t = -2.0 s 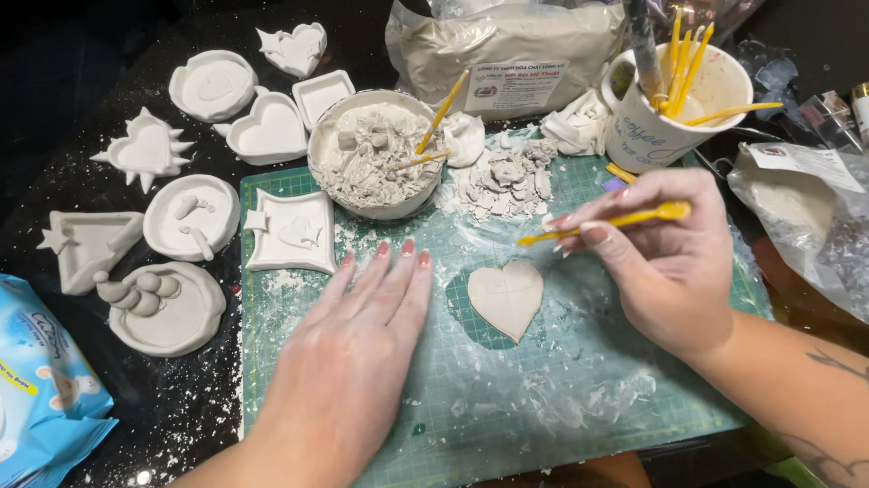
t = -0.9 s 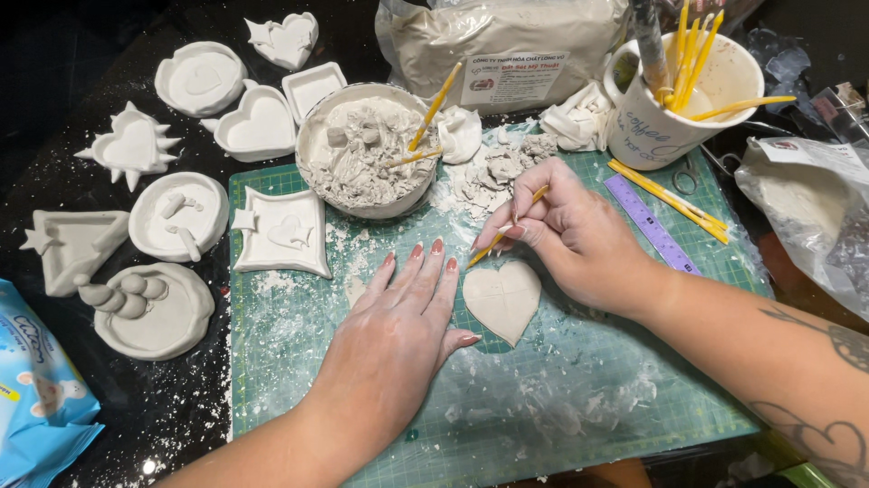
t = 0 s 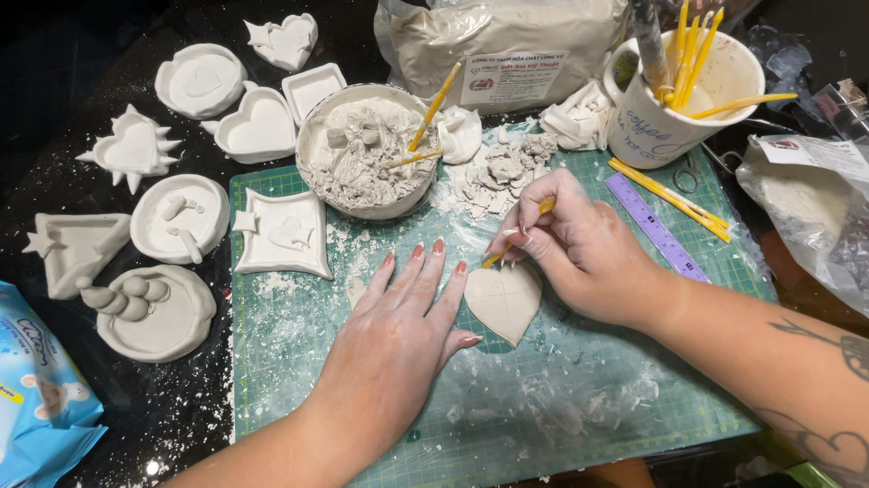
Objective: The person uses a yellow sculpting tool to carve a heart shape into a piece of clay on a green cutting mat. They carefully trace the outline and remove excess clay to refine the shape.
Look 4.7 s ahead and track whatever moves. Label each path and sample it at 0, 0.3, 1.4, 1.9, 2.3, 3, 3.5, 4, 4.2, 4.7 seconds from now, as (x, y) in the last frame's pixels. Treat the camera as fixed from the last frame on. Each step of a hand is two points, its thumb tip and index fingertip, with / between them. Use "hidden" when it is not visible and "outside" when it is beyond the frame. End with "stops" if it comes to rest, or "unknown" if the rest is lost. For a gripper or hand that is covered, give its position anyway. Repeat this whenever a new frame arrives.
yellow sculpting tool: (517, 235) (518, 238) (529, 249) (530, 255) (533, 261) (576, 243) (557, 201) (529, 223) (529, 225) (524, 232)
right hand: (520, 228)/(531, 227) (520, 234)/(528, 230) (531, 249)/(543, 247) (538, 255)/(546, 253) (540, 260)/(549, 257) (573, 242)/(599, 236) (559, 197)/(553, 162) (524, 222)/(529, 203) (521, 225)/(528, 207) (518, 230)/(526, 220)

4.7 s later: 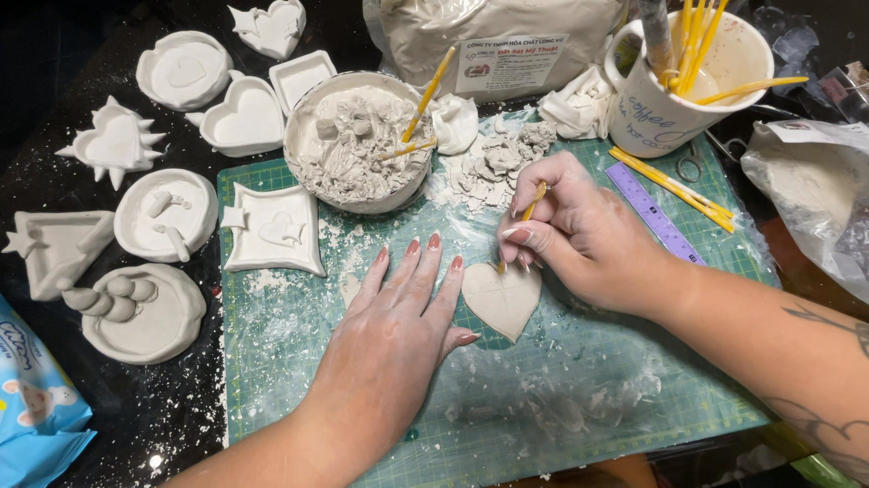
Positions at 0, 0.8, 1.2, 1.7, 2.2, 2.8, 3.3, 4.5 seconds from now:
yellow sculpting tool: (523, 225) (523, 215) (527, 209) (546, 187) (524, 199) (534, 193) (540, 223) (532, 201)
left hand: (475, 339)/(458, 268) (475, 339)/(458, 268) (474, 339)/(459, 270) (475, 339)/(458, 268) (474, 339)/(459, 270) (475, 338)/(458, 270) (477, 304)/(482, 273) (473, 253)/(482, 230)
right hand: (517, 223)/(525, 213) (516, 211)/(528, 201) (516, 205)/(535, 193) (540, 175)/(566, 159) (510, 188)/(531, 165) (522, 172)/(548, 155) (537, 216)/(568, 192) (511, 193)/(539, 172)

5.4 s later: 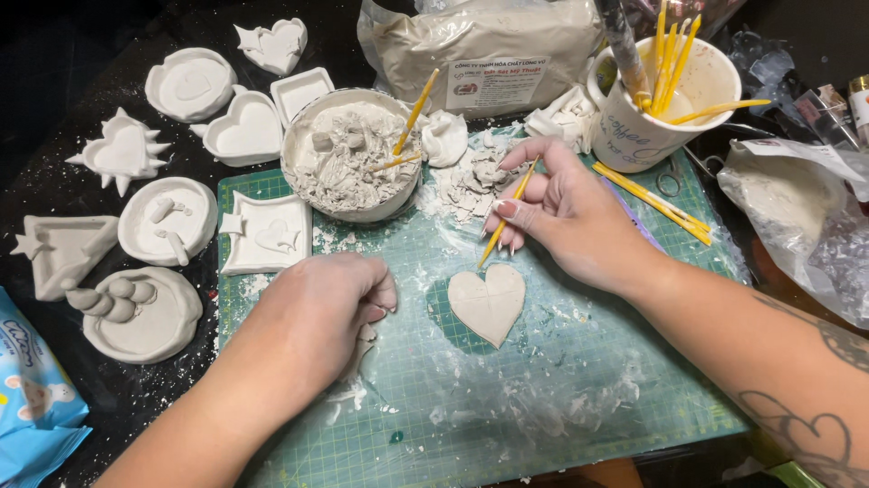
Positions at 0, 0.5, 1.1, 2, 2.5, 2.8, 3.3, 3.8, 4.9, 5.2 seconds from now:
yellow sculpting tool: (508, 214) (513, 217) (513, 222) (526, 227) (521, 231) (516, 229) (519, 226) (506, 234) (546, 181) (508, 205)
left hand: (338, 331)/(375, 322) (419, 280)/(420, 281) (431, 282)/(433, 274) (430, 285)/(434, 276) (430, 286)/(434, 279) (430, 286)/(434, 279) (429, 288)/(433, 280) (430, 288)/(435, 281) (395, 290)/(392, 292) (393, 327)/(371, 333)
right hand: (501, 202)/(506, 174) (503, 215)/(512, 190) (505, 213)/(517, 193) (517, 224)/(539, 207) (514, 229)/(531, 214) (510, 222)/(525, 207) (512, 222)/(534, 205) (498, 232)/(502, 209) (549, 171)/(568, 147) (513, 197)/(522, 189)

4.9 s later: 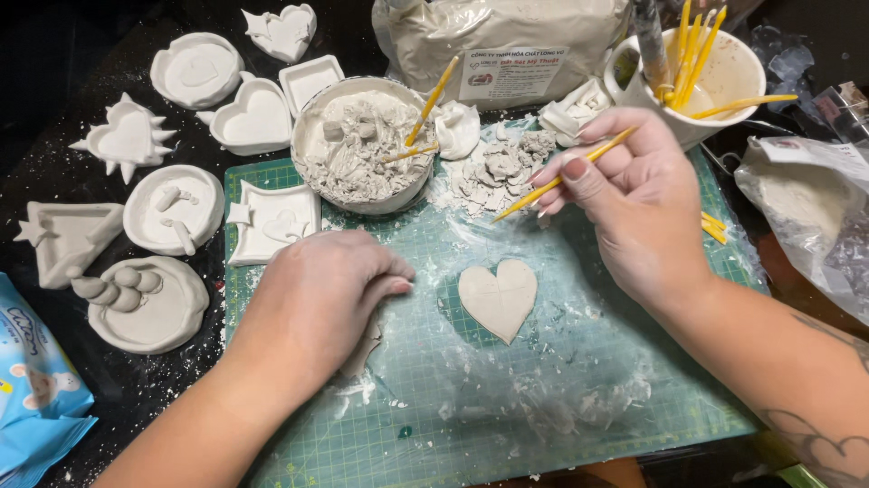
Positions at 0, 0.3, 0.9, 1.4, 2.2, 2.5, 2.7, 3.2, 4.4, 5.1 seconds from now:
yellow sculpting tool: (565, 174) (524, 199) (572, 185) (537, 213) (537, 216) (540, 221) (549, 223) (588, 196) (576, 194) (500, 219)
left hand: (407, 283)/(404, 285) (403, 320)/(380, 326) (383, 332)/(371, 331) (407, 300)/(410, 279) (413, 298)/(413, 279) (413, 299)/(412, 278) (413, 300)/(413, 280) (419, 298)/(422, 273) (416, 275)/(412, 275) (412, 277)/(432, 259)
right hand: (569, 163)/(588, 140) (529, 190)/(538, 182) (577, 169)/(584, 161) (542, 209)/(555, 199) (538, 207)/(551, 202) (544, 214)/(555, 206) (553, 219)/(561, 210) (584, 181)/(592, 156) (577, 177)/(586, 170) (501, 207)/(512, 199)

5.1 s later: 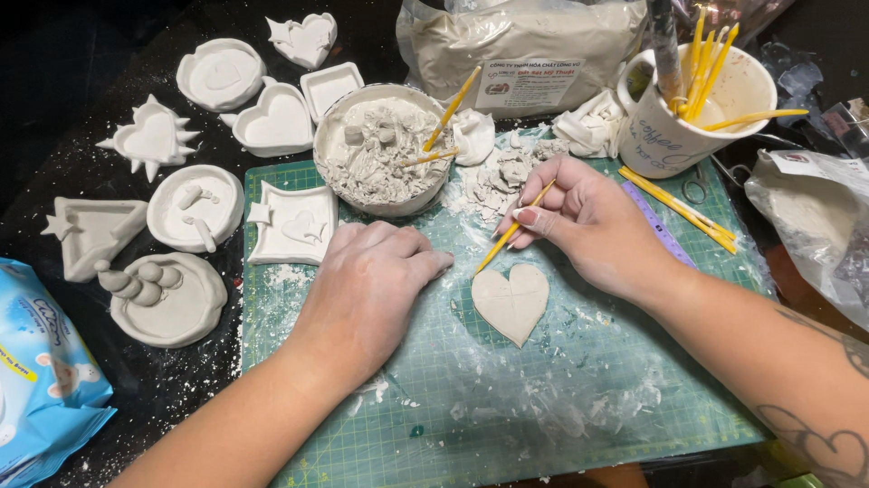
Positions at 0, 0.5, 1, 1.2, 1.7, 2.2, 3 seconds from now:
yellow sculpting tool: (516, 225) (520, 226) (576, 211) (570, 221) (591, 220) (592, 200) (564, 201)
left hand: (429, 279)/(449, 262) (444, 284)/(463, 263) (437, 297)/(478, 269) (445, 301)/(485, 273) (415, 301)/(459, 263) (410, 296)/(459, 260) (409, 285)/(459, 249)
right hand: (517, 213)/(528, 205) (517, 212)/(536, 211) (585, 194)/(591, 185) (577, 201)/(583, 196) (588, 197)/(593, 185) (598, 181)/(606, 170) (580, 189)/(579, 170)

